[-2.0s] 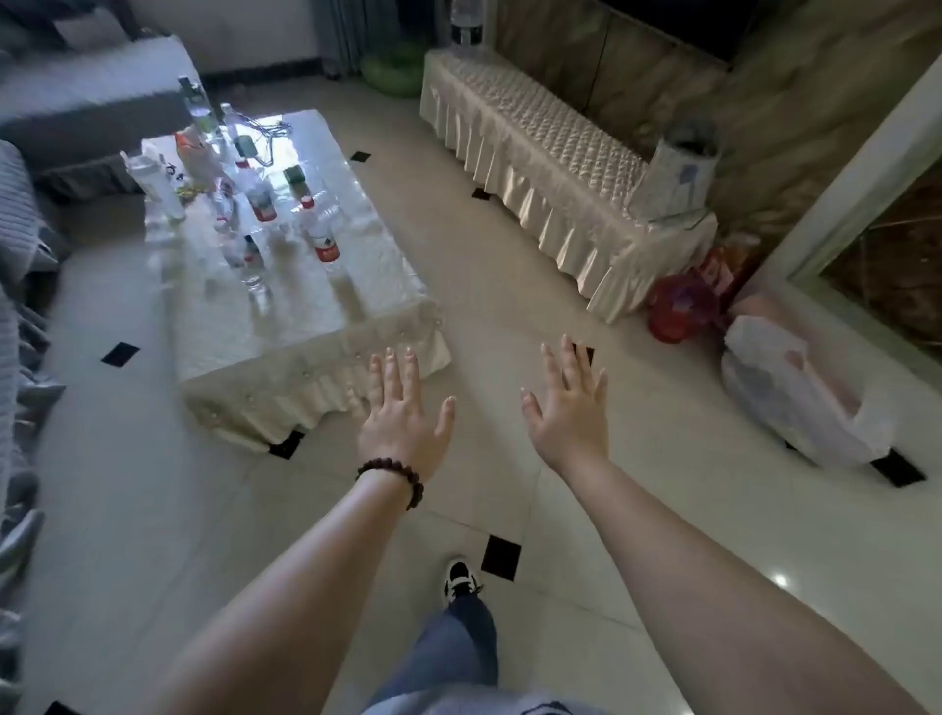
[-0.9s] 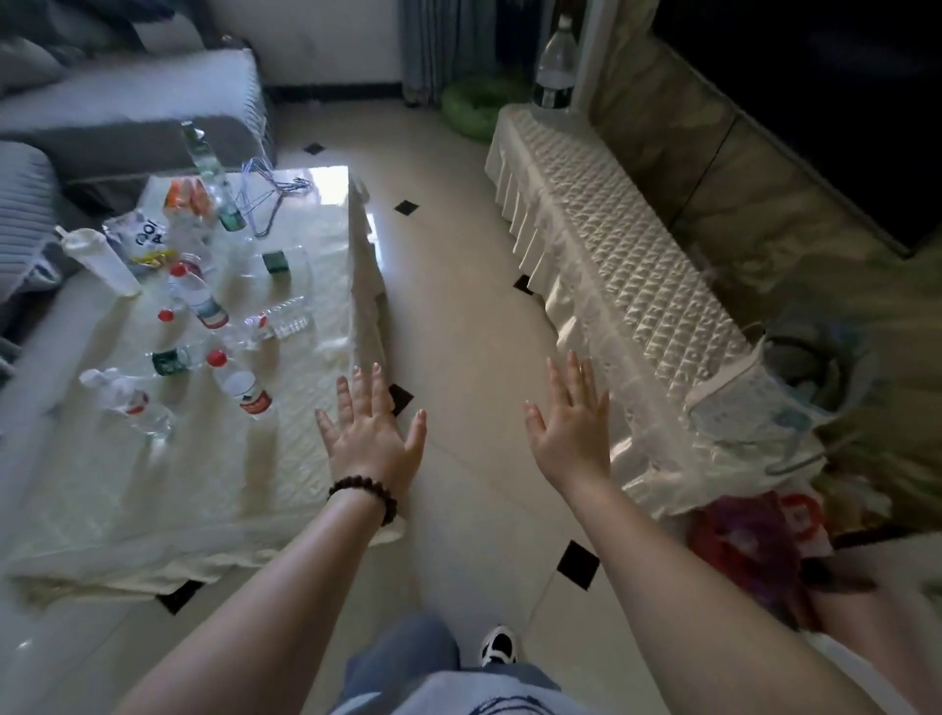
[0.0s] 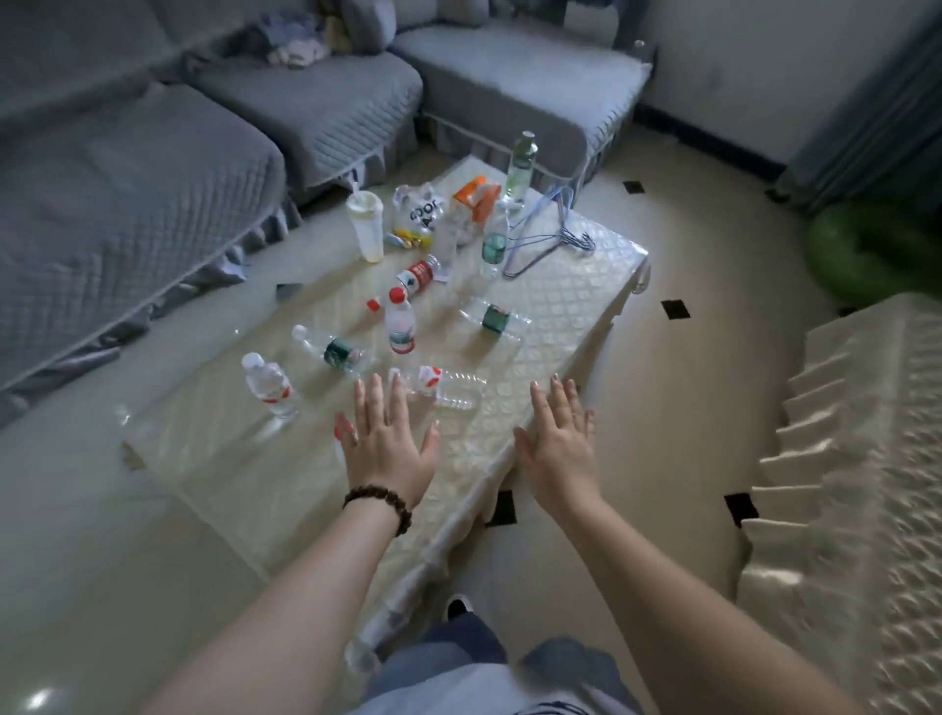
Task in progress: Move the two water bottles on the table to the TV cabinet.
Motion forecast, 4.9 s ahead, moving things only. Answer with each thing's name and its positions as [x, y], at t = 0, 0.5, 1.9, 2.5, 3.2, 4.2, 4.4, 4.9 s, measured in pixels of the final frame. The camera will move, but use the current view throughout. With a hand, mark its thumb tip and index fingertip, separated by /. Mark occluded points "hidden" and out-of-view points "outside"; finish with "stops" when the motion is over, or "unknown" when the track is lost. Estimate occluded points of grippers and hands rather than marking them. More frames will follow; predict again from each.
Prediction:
red-capped water bottle: [343, 433] [343, 433] [378, 418] [373, 347] [564, 253] outside outside outside
white-capped bottle with red label: [445, 386] [445, 386] [428, 381] [439, 270] [660, 236] outside outside outside
left hand: [432, 419]/[391, 370] [379, 403]/[321, 388] [390, 400]/[362, 411] [396, 325]/[350, 333] [596, 241]/[547, 224] outside outside outside
right hand: [520, 422]/[538, 378] [454, 346]/[448, 309] [430, 388]/[421, 358] [439, 290]/[437, 244] [642, 242]/[680, 207] outside outside outside

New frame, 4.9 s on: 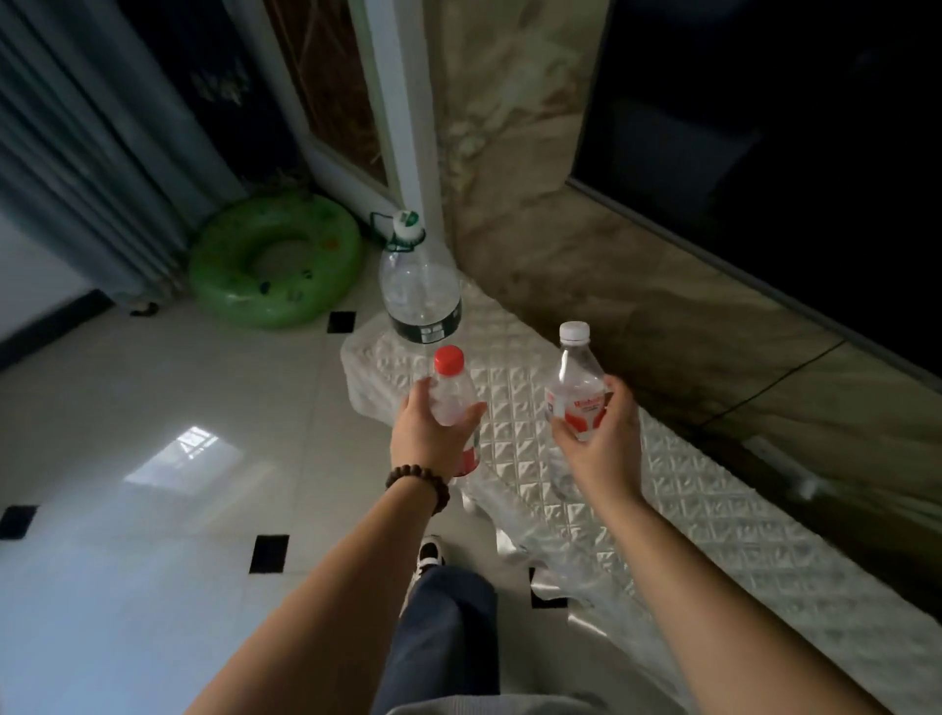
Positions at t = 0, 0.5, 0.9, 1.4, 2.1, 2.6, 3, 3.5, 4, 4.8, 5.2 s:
red-capped water bottle: [453, 410] [450, 339] [482, 322] [497, 328] stops
white-capped bottle with red label: [575, 405] [547, 348] [542, 324] [534, 330] stops
left hand: [481, 402]/[436, 377] [469, 331]/[439, 312] [496, 324]/[477, 304] [506, 329]/[488, 307] [476, 300]/[450, 269] [392, 333]/[358, 300] [326, 445]/[265, 426] outside unknown
right hand: [551, 416]/[602, 375] [526, 353]/[577, 330] [522, 333]/[559, 312] [520, 339]/[548, 320] [532, 309]/[561, 286] [465, 337]/[489, 308] [410, 414]/[419, 369] outside/[300, 681] outside unknown

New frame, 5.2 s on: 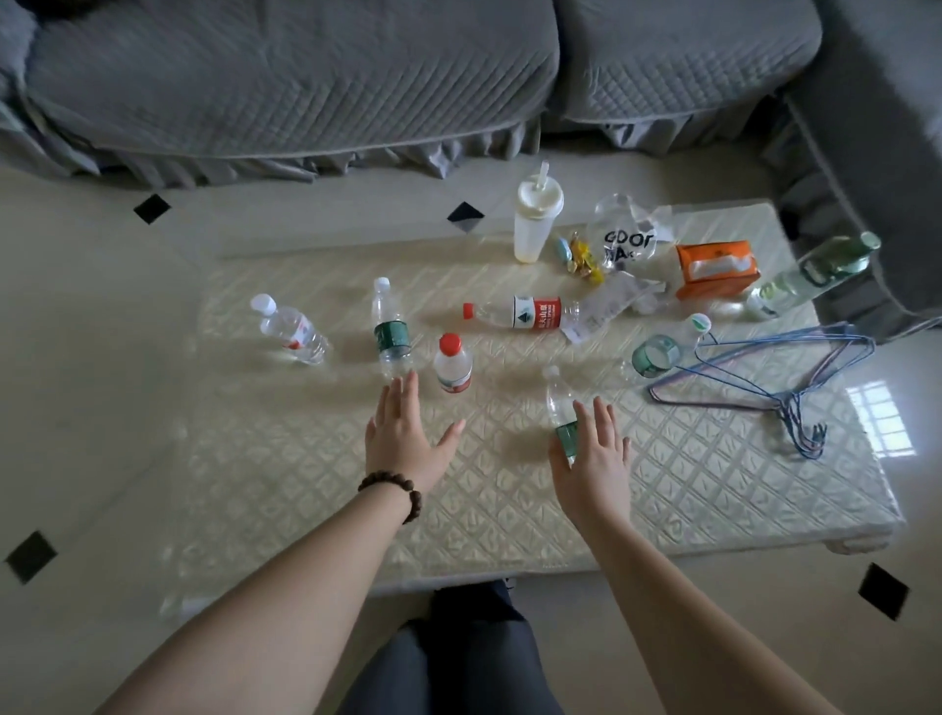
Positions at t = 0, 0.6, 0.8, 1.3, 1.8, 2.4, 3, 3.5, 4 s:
red-capped water bottle: [452, 364] [463, 361] [480, 357] [489, 374] [542, 365] [779, 667] outside outside outside
green-label water bottle: [564, 420] [564, 420] [563, 414] [577, 398] [690, 396] outside outside outside outside
left hand: [459, 416]/[405, 366] [484, 361]/[458, 344] [501, 364]/[474, 339] [512, 384]/[482, 350] [582, 379]/[546, 319] outside/[839, 628] outside outside outside
right hand: [555, 432]/[580, 395] [555, 409]/[585, 383] [546, 414]/[586, 385] [562, 402]/[604, 372] [659, 406]/[759, 372] outside outside unknown

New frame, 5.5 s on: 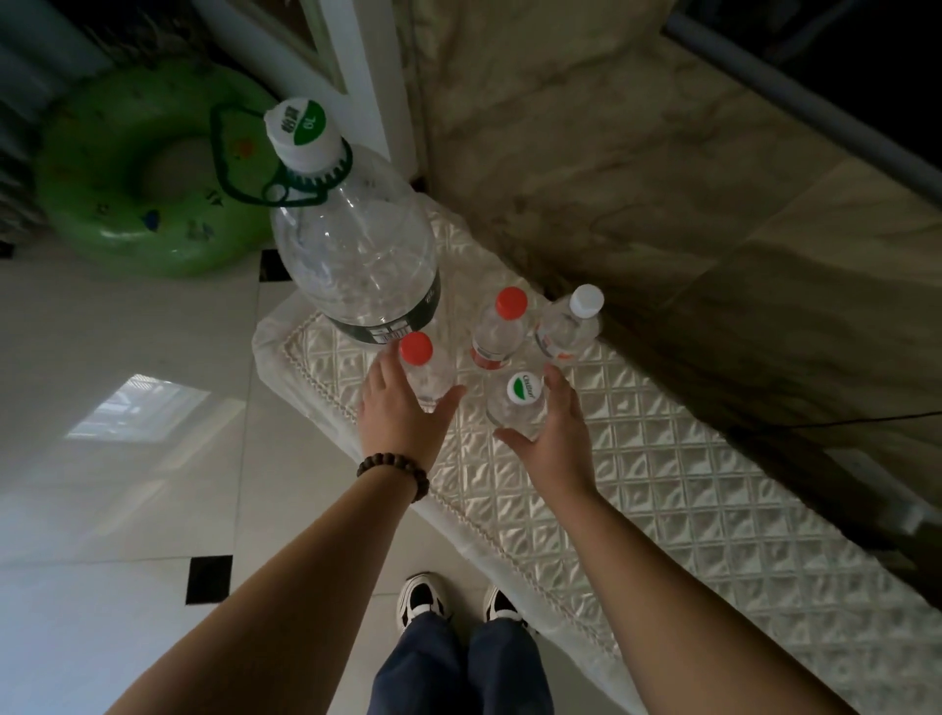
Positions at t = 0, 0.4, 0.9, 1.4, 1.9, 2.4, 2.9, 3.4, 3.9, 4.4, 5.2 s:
left hand: [464, 383]/[394, 339] [399, 420]/[307, 360] outside unknown
right hand: [495, 429]/[545, 366] [519, 436]/[573, 349] outside/[230, 547] outside unknown

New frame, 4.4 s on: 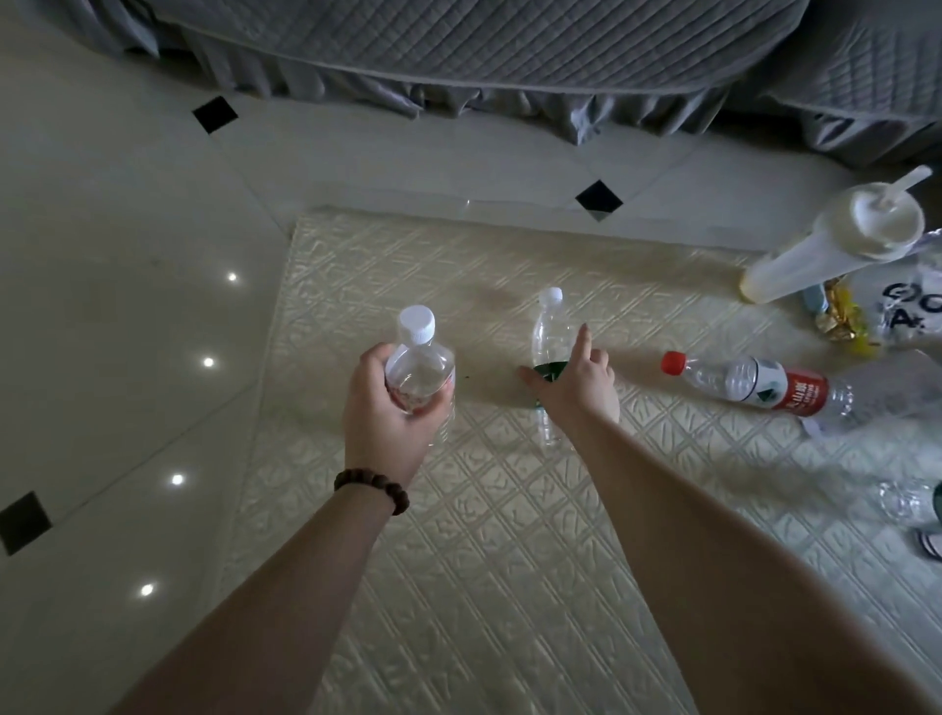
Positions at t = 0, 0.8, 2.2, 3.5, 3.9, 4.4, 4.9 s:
white-capped bottle with red label: [419, 372] [609, 413] hidden hidden hidden outside outside
green-label water bottle: [553, 369] [896, 394] hidden hidden hidden outside outside
left hand: [455, 382]/[408, 352] [716, 445]/[581, 335] unknown
right hand: [521, 366]/[591, 322] [875, 409]/outside unknown

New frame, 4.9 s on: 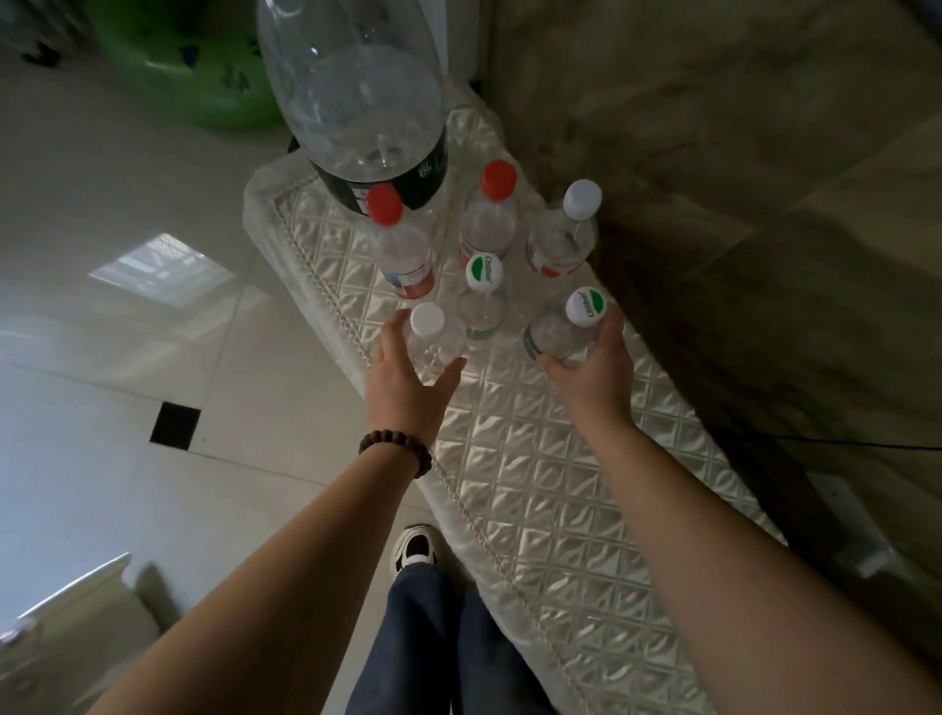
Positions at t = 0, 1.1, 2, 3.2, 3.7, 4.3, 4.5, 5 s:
white-capped bottle with red label: [433, 339] [289, 554] hidden hidden hidden hidden hidden hidden
green-label water bottle: [564, 330] [562, 538] hidden hidden hidden hidden hidden hidden
left hand: [463, 356]/[410, 311] outside unknown
right hand: [541, 355]/[595, 303] [199, 661]/[223, 457] unknown

